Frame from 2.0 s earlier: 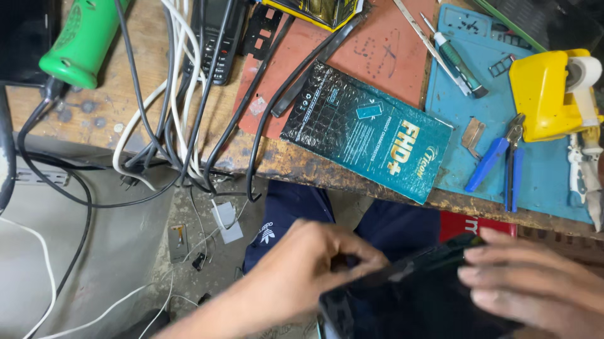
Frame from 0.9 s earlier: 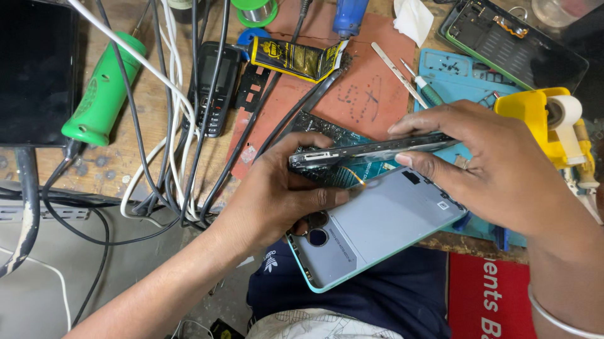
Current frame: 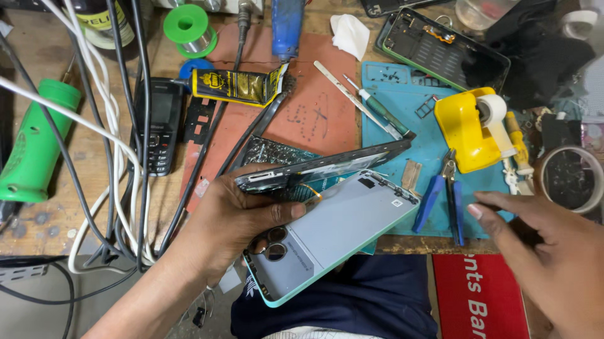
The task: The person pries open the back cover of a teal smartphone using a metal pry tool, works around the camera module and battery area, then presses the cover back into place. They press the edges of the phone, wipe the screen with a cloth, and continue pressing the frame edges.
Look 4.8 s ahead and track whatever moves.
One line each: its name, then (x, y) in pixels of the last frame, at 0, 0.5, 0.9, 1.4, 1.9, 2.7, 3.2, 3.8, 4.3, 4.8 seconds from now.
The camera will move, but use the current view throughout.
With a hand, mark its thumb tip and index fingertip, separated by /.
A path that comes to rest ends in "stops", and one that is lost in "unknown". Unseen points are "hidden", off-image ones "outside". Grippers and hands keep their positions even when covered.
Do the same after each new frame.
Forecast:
black smartphone body with exposed internals: (326, 167) (327, 169) (328, 169) (336, 185) (327, 189) (329, 169) (331, 172) (333, 174) (332, 170) (328, 165)
flat metal pry tool: (354, 99) (354, 99) (353, 100) (382, 50) (413, 202) (374, 188) (380, 195) (431, 164) (332, 204) (328, 182)
left hand: (300, 211)/(301, 193) (304, 213)/(301, 201) (304, 209)/(300, 193) (293, 206)/(296, 173) (295, 204)/(294, 175) (285, 192)/(297, 189) (292, 198)/(300, 187) (299, 210)/(302, 184) (298, 203)/(304, 192) (302, 205)/(307, 185)
right hand: (484, 219)/(490, 202) (441, 166)/(449, 145) (368, 113)/(368, 102) (403, 87)/(414, 72) (366, 208)/(355, 192) (338, 195)/(333, 180) (347, 201)/(337, 188) (381, 186)/(374, 189) (352, 209)/(337, 189) (326, 196)/(347, 201)

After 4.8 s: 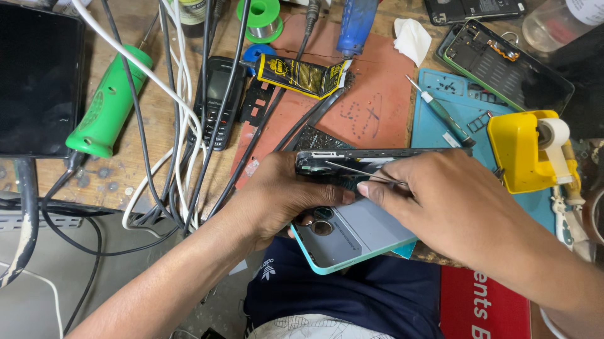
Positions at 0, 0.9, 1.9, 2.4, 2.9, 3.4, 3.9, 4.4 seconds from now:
black smartphone body with exposed internals: (377, 160) (375, 146) (379, 147) (380, 144) (379, 144) (377, 142) stops
flat metal pry tool: (376, 176) (388, 151) (385, 150) (375, 164) (379, 151) (385, 149) (377, 154) (372, 157)
left hand: (347, 196)/(350, 177) (343, 187)/(337, 182) (342, 183)/(337, 182) stops
right hand: (369, 190)/(387, 198) (365, 193)/(375, 189) (364, 195)/(367, 177) (370, 190)/(363, 176) (361, 192)/(364, 190) (364, 189)/(370, 181) (361, 191)/(364, 179) (361, 194)/(363, 176)

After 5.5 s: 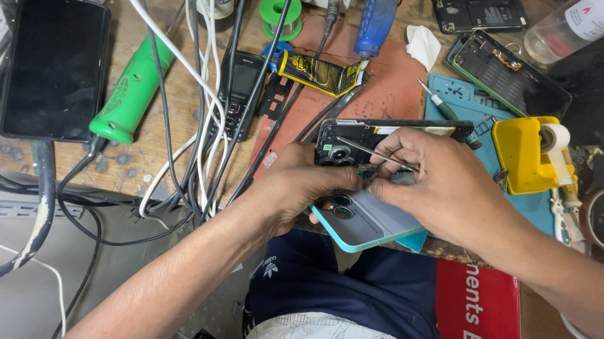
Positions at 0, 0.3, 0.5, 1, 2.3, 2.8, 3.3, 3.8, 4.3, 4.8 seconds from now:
flat metal pry tool: (382, 156) (383, 158) (384, 159) (401, 168) (378, 181) (370, 184) (365, 178) stops
left hand: (358, 181)/(353, 180) (360, 186)/(351, 176) (358, 184)/(348, 175) (358, 181)/(350, 175) (359, 178)/(355, 174) (356, 170)/(355, 174) (359, 177)/(353, 172) (361, 173)/(360, 170) (360, 175)/(351, 171) (358, 171)/(355, 168)
right hand: (372, 190)/(375, 166) (368, 189)/(370, 166) (374, 191)/(379, 167) (390, 180)/(386, 169) (385, 191)/(351, 154) (385, 189)/(342, 151) (373, 182)/(336, 143) (372, 184)/(334, 141) (377, 180)/(336, 141) (366, 187)/(335, 140)

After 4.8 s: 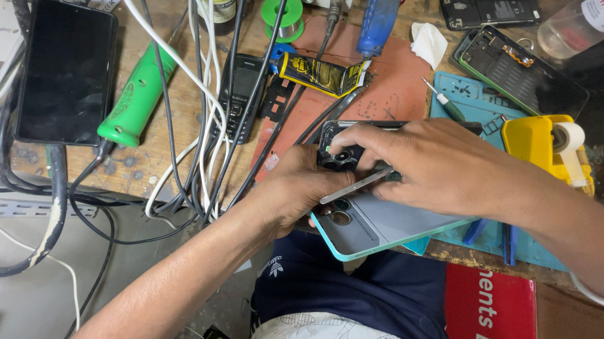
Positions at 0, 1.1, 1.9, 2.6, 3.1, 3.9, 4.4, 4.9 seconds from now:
black smartphone body with exposed internals: (385, 133) (390, 133) (395, 136) (396, 136) (384, 139) (397, 141) (391, 140) (388, 138)
flat metal pry tool: (366, 182) (373, 190) (389, 193) (383, 189) (406, 177) hidden hidden hidden
left hand: (360, 176)/(358, 171) (359, 183)/(359, 174) (357, 184)/(350, 174) (359, 184)/(349, 180) (358, 186)/(348, 175) (358, 187)/(350, 176) stops
right hand: (369, 192)/(337, 144) (385, 194)/(341, 134) (389, 193)/(346, 133) (393, 196)/(341, 134) (405, 179)/(367, 137) (408, 192)/(390, 168) (391, 185)/(378, 172) (384, 177)/(380, 166)

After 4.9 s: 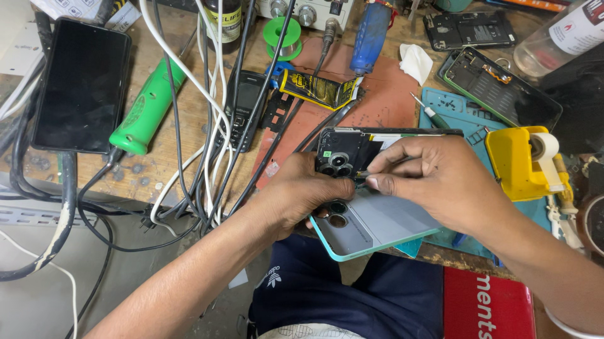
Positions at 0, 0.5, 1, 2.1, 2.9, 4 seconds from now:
right hand: (377, 183)/(373, 174) (375, 187)/(369, 162) (371, 193)/(361, 179) (367, 198)/(370, 183) (371, 190)/(367, 175) (374, 196)/(361, 184)

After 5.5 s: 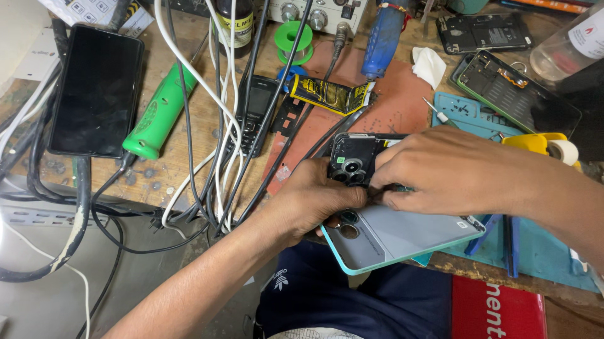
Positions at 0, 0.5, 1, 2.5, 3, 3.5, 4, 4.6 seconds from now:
black smartphone body with exposed internals: (379, 152) (385, 150) (394, 151) (382, 151) (392, 152) (397, 150) (399, 150) (405, 160)
left hand: (370, 196)/(362, 186) (366, 198)/(357, 187) (363, 198)/(354, 190) (365, 192)/(356, 181) (368, 192)/(358, 181) (367, 194)/(363, 185) (367, 190)/(360, 174) (362, 194)/(356, 175)
right hand: (388, 204)/(373, 189) (399, 201)/(375, 189) (387, 207)/(376, 188) (385, 200)/(375, 187) (408, 192)/(398, 167) (375, 202)/(342, 144) (397, 196)/(378, 147) (411, 172)/(415, 138)

